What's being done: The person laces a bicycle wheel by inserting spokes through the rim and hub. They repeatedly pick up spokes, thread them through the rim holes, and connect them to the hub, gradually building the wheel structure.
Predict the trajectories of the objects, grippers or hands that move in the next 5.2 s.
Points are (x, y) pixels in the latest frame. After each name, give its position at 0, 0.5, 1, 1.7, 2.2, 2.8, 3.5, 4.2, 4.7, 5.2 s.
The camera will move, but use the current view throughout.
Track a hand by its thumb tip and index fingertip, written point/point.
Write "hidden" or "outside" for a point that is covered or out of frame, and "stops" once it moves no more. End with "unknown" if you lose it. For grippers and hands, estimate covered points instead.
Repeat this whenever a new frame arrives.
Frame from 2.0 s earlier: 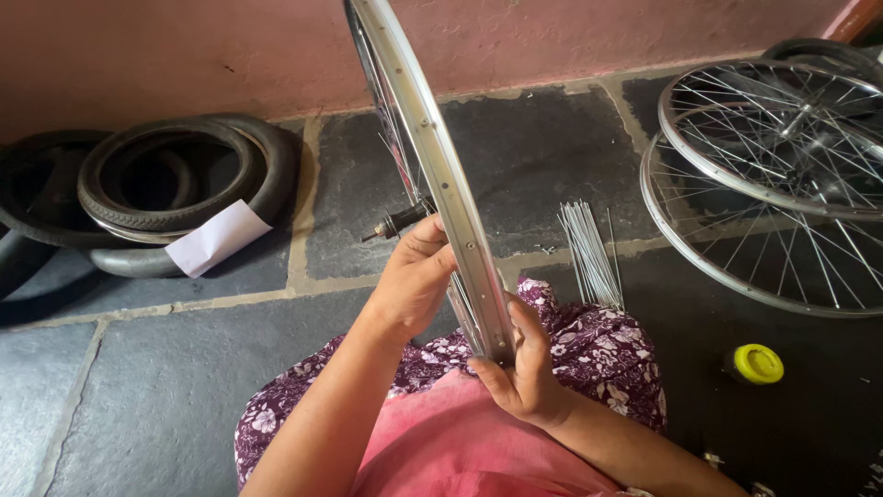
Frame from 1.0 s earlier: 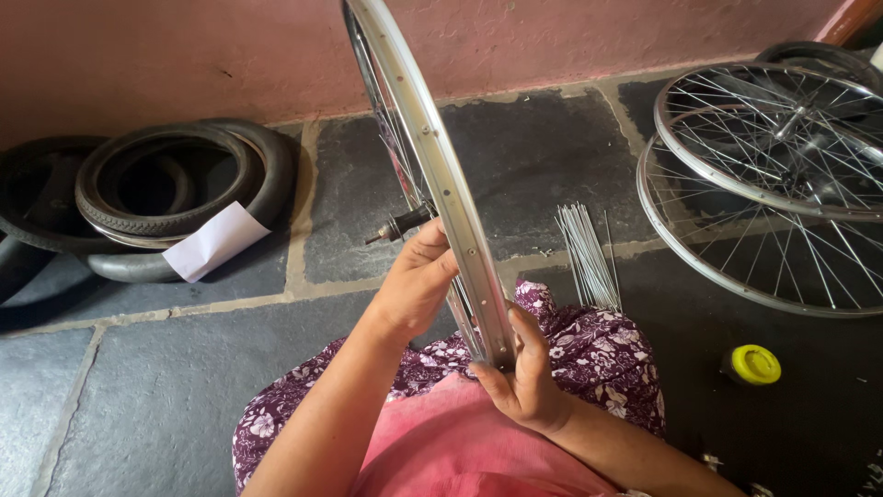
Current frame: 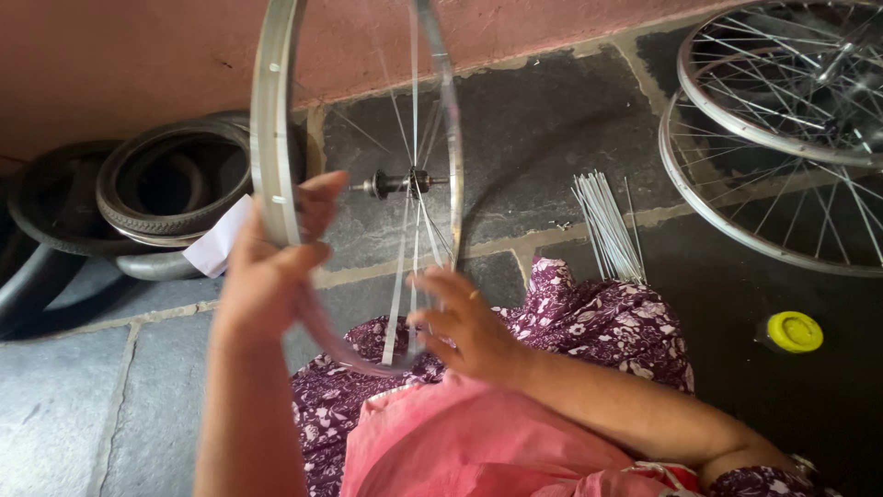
partly laced silver bicycle wheel: (375, 177) (391, 175) (409, 178) (407, 164) (400, 178) (401, 179) (402, 182) (400, 197) (384, 201) (371, 192)
left hand: (324, 253)/(314, 194) (296, 265)/(287, 233) (307, 267)/(319, 214) (322, 216)/(326, 159) (336, 267)/(332, 203) (347, 281)/(341, 217) (390, 333)/(375, 295) (364, 329)/(370, 278) (351, 337)/(347, 290) (311, 283)/(298, 232)
right hand: (421, 335)/(417, 320) (425, 270)/(393, 248) (486, 180)/(484, 156) (418, 253)/(412, 243) (412, 184)/(390, 156) (391, 162)/(400, 158) (404, 181)/(399, 173) (488, 381)/(457, 356) (449, 470)/(432, 419) (528, 265)/(513, 249)

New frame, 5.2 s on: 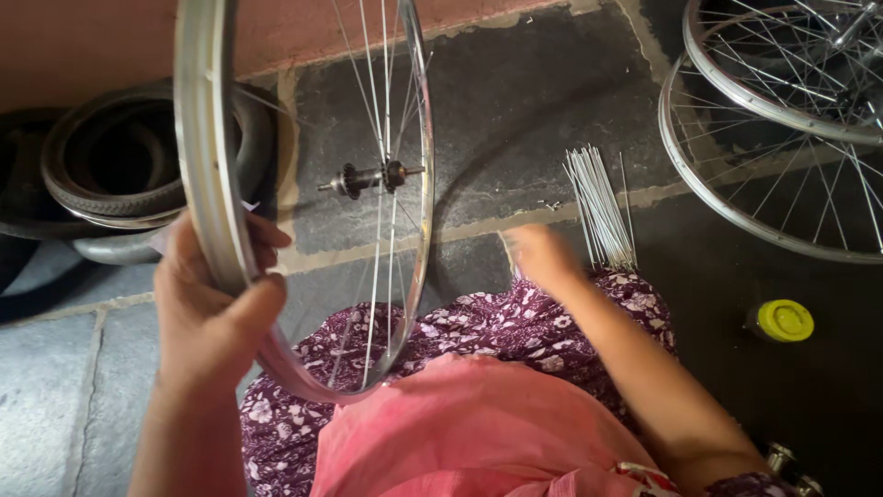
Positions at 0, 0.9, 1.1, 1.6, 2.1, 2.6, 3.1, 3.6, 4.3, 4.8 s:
partly laced silver bicycle wheel: (338, 177) (358, 143) (354, 144) (399, 139) (420, 154) (413, 162) (412, 170) (400, 176) stops
small metal spoke nipple: hidden hidden (549, 209) (526, 264) (481, 369) (484, 394) (540, 248) (467, 232) hidden hidden
left hand: (272, 281)/(255, 224) (232, 209)/(233, 135) (264, 217)/(252, 146) (476, 210)/(459, 174) (466, 215)/(476, 207) (465, 245)/(477, 245) (472, 221)/(487, 220) (463, 222)/(475, 217) (458, 221)/(474, 210) (464, 219)/(476, 210)
right hand: (515, 245)/(500, 228) (554, 192)/(558, 200) (552, 189)/(550, 186) (467, 359)/(462, 351) (490, 375)/(483, 363) (492, 397)/(487, 385) (560, 257)/(558, 240) (483, 235)/(474, 220) (466, 241)/(463, 225) (468, 232)/(465, 217)

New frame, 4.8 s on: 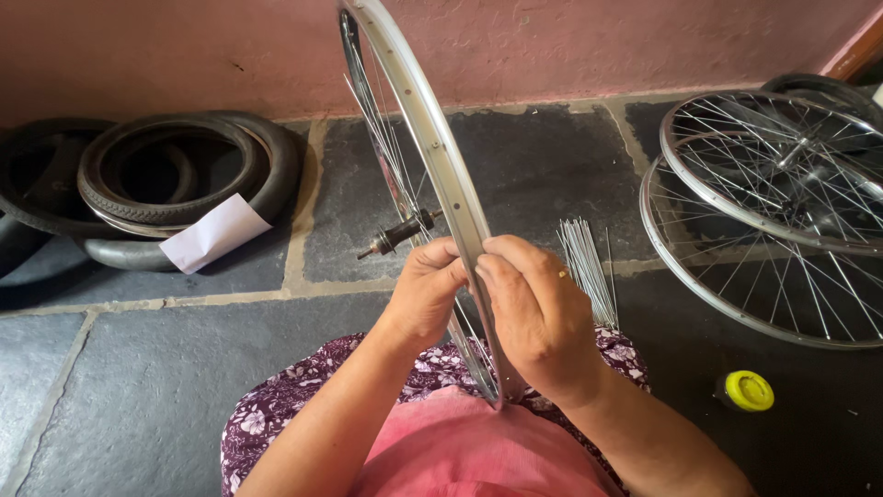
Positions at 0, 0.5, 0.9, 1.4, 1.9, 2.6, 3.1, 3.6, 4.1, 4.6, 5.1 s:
left hand: (475, 262)/(485, 256) (479, 263)/(492, 257) (477, 261)/(488, 259) (471, 270)/(483, 261) (471, 263)/(492, 255) (468, 273)/(479, 257) (467, 271)/(480, 264) (469, 265)/(488, 272) (467, 271)/(484, 279) (469, 276)/(486, 277) (467, 276)/(476, 272)
right hand: (484, 267)/(486, 253) (501, 267)/(505, 260) (492, 266)/(491, 253) (483, 289)/(481, 274) (490, 296)/(483, 264) (492, 377)/(534, 338) (490, 375)/(527, 346) (491, 374)/(527, 344) (490, 376)/(522, 347) stops

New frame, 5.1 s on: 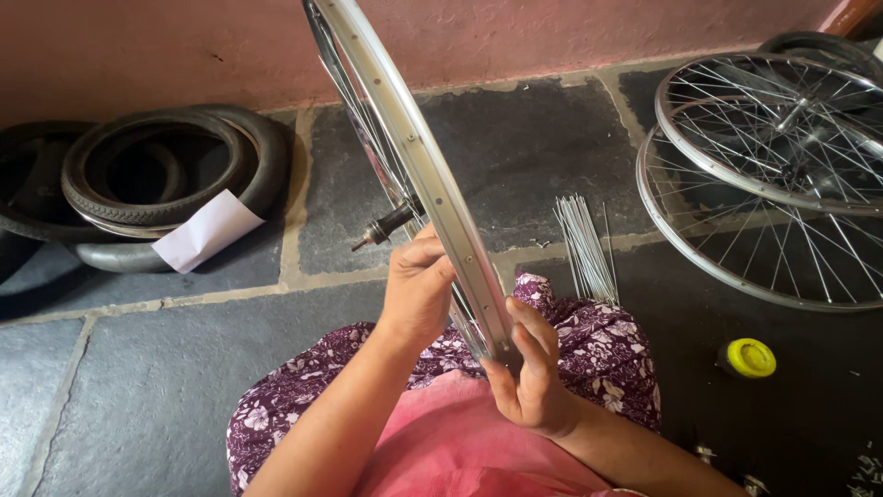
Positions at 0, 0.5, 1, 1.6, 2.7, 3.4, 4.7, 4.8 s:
partly laced silver bicycle wheel: (414, 193) (416, 172) (364, 192) (391, 191) (389, 189) (392, 188) (382, 190) (383, 187)
left hand: (462, 258)/(471, 253) (420, 220)/(439, 207) (251, 261)/(244, 209) (263, 268)/(274, 207) (274, 270)/(278, 223) (283, 263)/(288, 203) (338, 325)/(330, 283) (344, 331)/(334, 297)
right hand: (487, 356)/(517, 325) (451, 333)/(481, 289) (411, 306)/(396, 291) (428, 164)/(431, 174) (445, 160)/(457, 152) (454, 155)/(460, 144) (368, 190)/(359, 179) (388, 166)/(379, 158)

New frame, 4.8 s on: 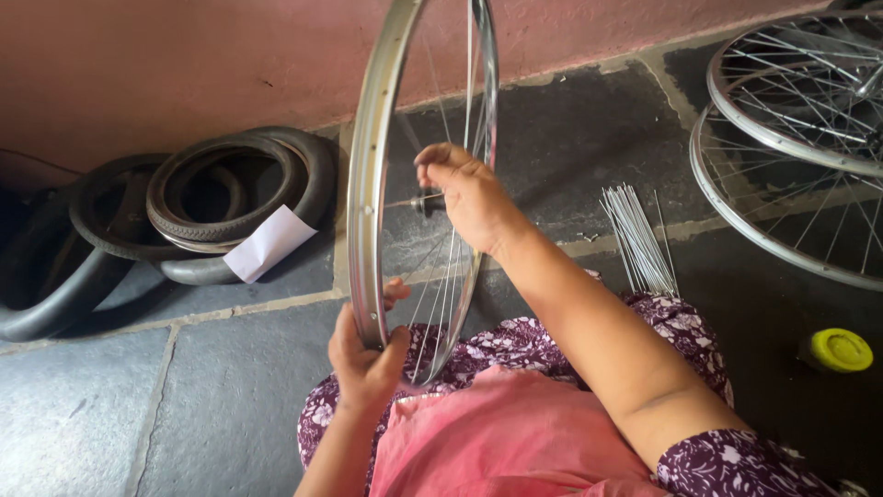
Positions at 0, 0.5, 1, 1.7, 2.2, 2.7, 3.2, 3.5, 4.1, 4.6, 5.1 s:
partly laced silver bicycle wheel: (428, 191) (426, 200) (428, 208) (426, 188) (436, 183) (467, 180) (470, 192) stops
small metal spoke nipple: hidden hidden hidden hidden hidden hidden hidden hidden (595, 271) (545, 235) hidden
left hand: (398, 332)/(387, 299) (406, 259)/(392, 203) (384, 353)/(383, 288) (346, 320)/(336, 222) (370, 299)/(368, 204) (541, 259)/(512, 204) (521, 250)/(532, 248) (531, 253)/(543, 263) (521, 234)/(532, 238) (519, 233)/(529, 230) (523, 230)/(536, 228)
right hand: (431, 170)/(422, 163) (409, 223)/(403, 218) (569, 253)/(565, 241) (590, 252)/(587, 246) (597, 236)/(590, 232) (529, 380)/(524, 377) (549, 383)/(547, 379) (555, 395)/(551, 389) (614, 284)/(616, 271) (557, 238)/(555, 225) (550, 238)/(543, 222)

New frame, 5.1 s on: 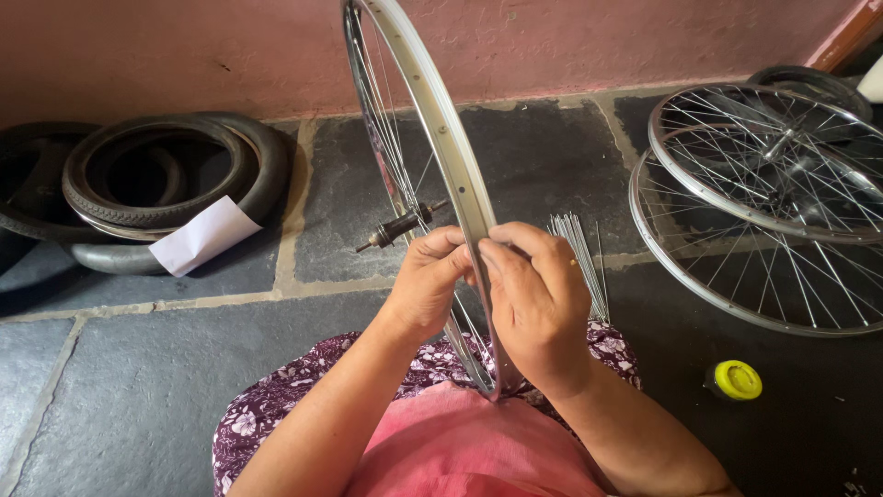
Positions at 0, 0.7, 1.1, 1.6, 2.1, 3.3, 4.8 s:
partly laced silver bicycle wheel: (425, 207) (423, 207) (423, 206) (418, 208) (420, 206) (417, 206) (415, 190)
left hand: (471, 248)/(483, 247) (464, 247)/(478, 247) (468, 247)/(481, 247) (465, 254)/(478, 243) (465, 257)/(478, 243) (456, 258)/(474, 259) (390, 242)/(413, 199)
right hand: (493, 258)/(487, 242) (483, 250)/(485, 238) (481, 264)/(476, 243) (493, 278)/(479, 249) (492, 281)/(475, 250) (506, 353)/(512, 329) (466, 328)/(477, 289)

